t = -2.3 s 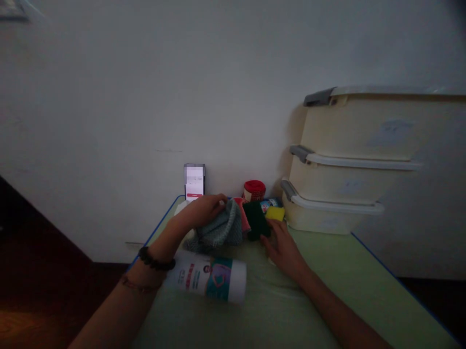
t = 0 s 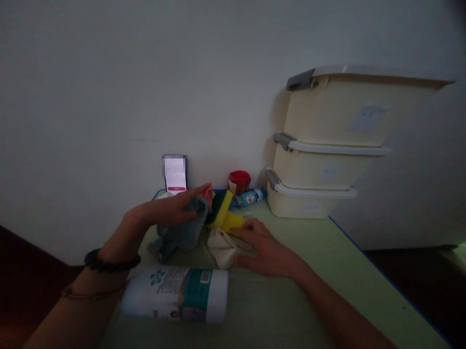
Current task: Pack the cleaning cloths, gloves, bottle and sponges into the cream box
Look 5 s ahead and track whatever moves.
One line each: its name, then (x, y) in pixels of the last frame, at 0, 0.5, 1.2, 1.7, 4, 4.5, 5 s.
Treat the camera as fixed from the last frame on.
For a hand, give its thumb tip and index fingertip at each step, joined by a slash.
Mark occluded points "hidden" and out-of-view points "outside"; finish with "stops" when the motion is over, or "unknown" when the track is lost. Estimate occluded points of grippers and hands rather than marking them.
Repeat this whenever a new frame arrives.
cream plastic box: (351, 111) (351, 111) (351, 111) (351, 111) (230, 159) (253, 191) (323, 248)
white box lid with grey handle: (364, 75) (364, 75) (364, 75) (364, 75) (230, 106) (257, 141) (333, 194)
white bottle with teal label: (177, 295) (176, 297) (199, 261) (202, 268) stops
white rubber gloves: (224, 248) (232, 242) stops
left hand: (195, 214)/(210, 186) (204, 222)/(215, 208) (201, 265)/(210, 244) (224, 230)/(226, 232) (140, 115)/(187, 125) unknown
right hand: (234, 263)/(229, 231) (219, 330)/(205, 271) (236, 283)/(228, 238) (239, 279)/(233, 244) (332, 127)/(290, 122) (368, 133)/(334, 132) (423, 188)/(372, 193)

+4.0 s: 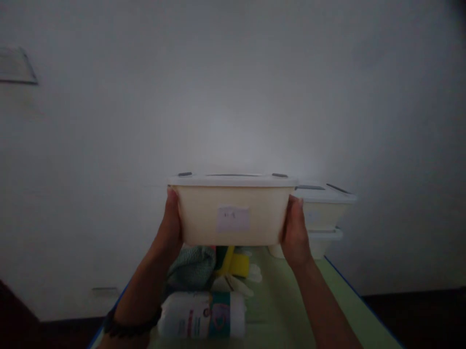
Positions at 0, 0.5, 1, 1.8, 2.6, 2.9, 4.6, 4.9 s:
cream plastic box: (233, 213) (252, 238) (314, 295) (311, 322) (307, 323) (300, 319) (299, 323) (302, 324)
white box lid with grey handle: (233, 179) (253, 198) (313, 245) (311, 286) (307, 289) (302, 285) stops
right hand: (300, 200)/(276, 187) (326, 202)/(307, 195) (378, 241)/(348, 241) (333, 260)/(337, 255) (291, 276)/(288, 245) (286, 274)/(284, 246) (285, 275)/(294, 270) (288, 266)/(293, 265)

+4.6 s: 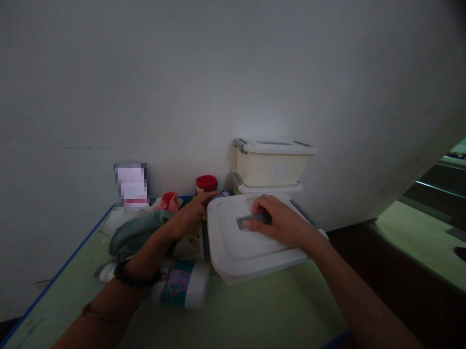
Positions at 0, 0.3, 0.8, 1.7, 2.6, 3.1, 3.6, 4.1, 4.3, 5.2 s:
cream plastic box: (258, 262) (261, 262) (261, 261) (261, 261) (257, 263) (255, 261) (211, 244) (190, 243) (189, 246) (185, 239)
white box lid with grey handle: (261, 232) (263, 232) (263, 229) (263, 228) (259, 230) (257, 227) (202, 196) (181, 212) (179, 214) (176, 203)
left hand: (206, 209)/(221, 199) (223, 221)/(232, 205) (223, 218)/(232, 206) (223, 218)/(232, 206) (222, 215)/(224, 197) (220, 209)/(217, 207) unknown
right hand: (245, 223)/(255, 218) (249, 215)/(255, 215) (284, 203)/(279, 199) (289, 199)/(281, 204) (252, 217)/(256, 218) (249, 213)/(256, 217) (214, 188)/(217, 187) (187, 210)/(190, 201) (185, 209)/(189, 201) (187, 197)/(197, 196)

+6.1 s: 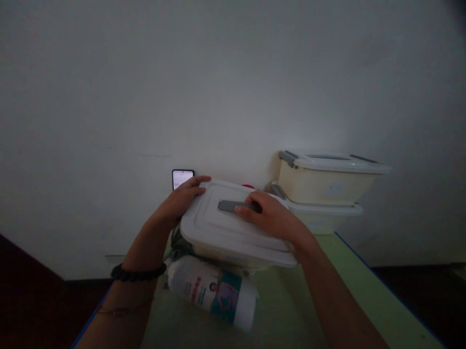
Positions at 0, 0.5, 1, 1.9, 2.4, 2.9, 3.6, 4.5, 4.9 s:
cream plastic box: (237, 254) (232, 253) (233, 235) (223, 221) (228, 218) (233, 215) (262, 214) (343, 254) (336, 253)
white box lid with grey handle: (238, 222) (230, 223) (270, 200) (358, 270) (328, 278) (351, 308) stops
left hand: (206, 190)/(210, 179) (205, 185)/(207, 180) (215, 194)/(215, 193) (210, 190)/(205, 195) unknown
right hand: (237, 209)/(249, 214) (227, 204)/(232, 210) (257, 178)/(261, 190) (333, 246)/(329, 238) (309, 260)/(306, 250) (321, 216)/(292, 209) (337, 200)/(318, 200) (400, 234)/(383, 232) (386, 227)/(378, 223)

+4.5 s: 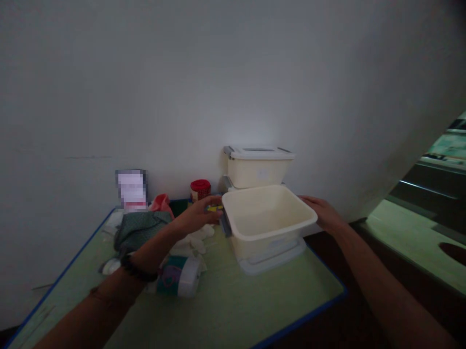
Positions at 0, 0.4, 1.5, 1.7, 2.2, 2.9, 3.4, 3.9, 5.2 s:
grey-green cleaning cloth: (141, 231) (141, 231) (148, 237) (150, 229) (170, 211) (173, 229) (190, 212) (191, 211) (189, 221)
left hand: (222, 211)/(226, 201) (220, 210)/(220, 202) (153, 221)/(158, 218) (150, 209)/(155, 207) (162, 207)/(161, 195) (141, 224)/(142, 221) (157, 233)/(159, 228) (178, 224)/(178, 219) (161, 233)/(172, 216)
right hand: (296, 199)/(290, 201) (288, 196)/(287, 195) (186, 229)/(186, 219) (195, 223)/(195, 216) (189, 219)/(197, 201) (178, 235)/(185, 229) (190, 218)/(194, 214) (182, 222)/(186, 206) (191, 238)/(191, 237)

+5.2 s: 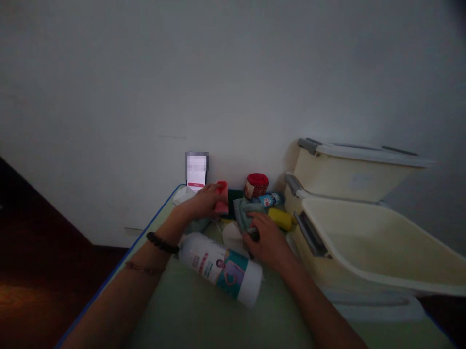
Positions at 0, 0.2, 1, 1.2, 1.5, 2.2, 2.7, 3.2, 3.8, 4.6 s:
grey-green cleaning cloth: (248, 215) (254, 219) (250, 220) (251, 223) (252, 227) (258, 235) (257, 238) (257, 243) stops
pink cleaning cloth: (220, 199) (225, 196) (223, 214) (221, 213) (221, 211) (226, 200) (233, 207) (243, 202) (232, 206) (233, 180)
left hand: (218, 219)/(229, 205) (223, 202)/(225, 204) (223, 215)/(227, 220) (222, 215)/(228, 216) (215, 227)/(223, 210) (228, 182)/(230, 178) (229, 208)/(248, 185) (221, 186)/(230, 179) (218, 173)/(220, 172) (197, 140)/(192, 146)
right hand: (248, 234)/(248, 233) (257, 229)/(250, 224) (248, 228)/(243, 222) (247, 229)/(245, 219) (248, 228)/(246, 221) (245, 228)/(241, 226) (246, 236)/(232, 232) (262, 224)/(278, 193) (262, 222)/(262, 209) (287, 191)/(278, 186)

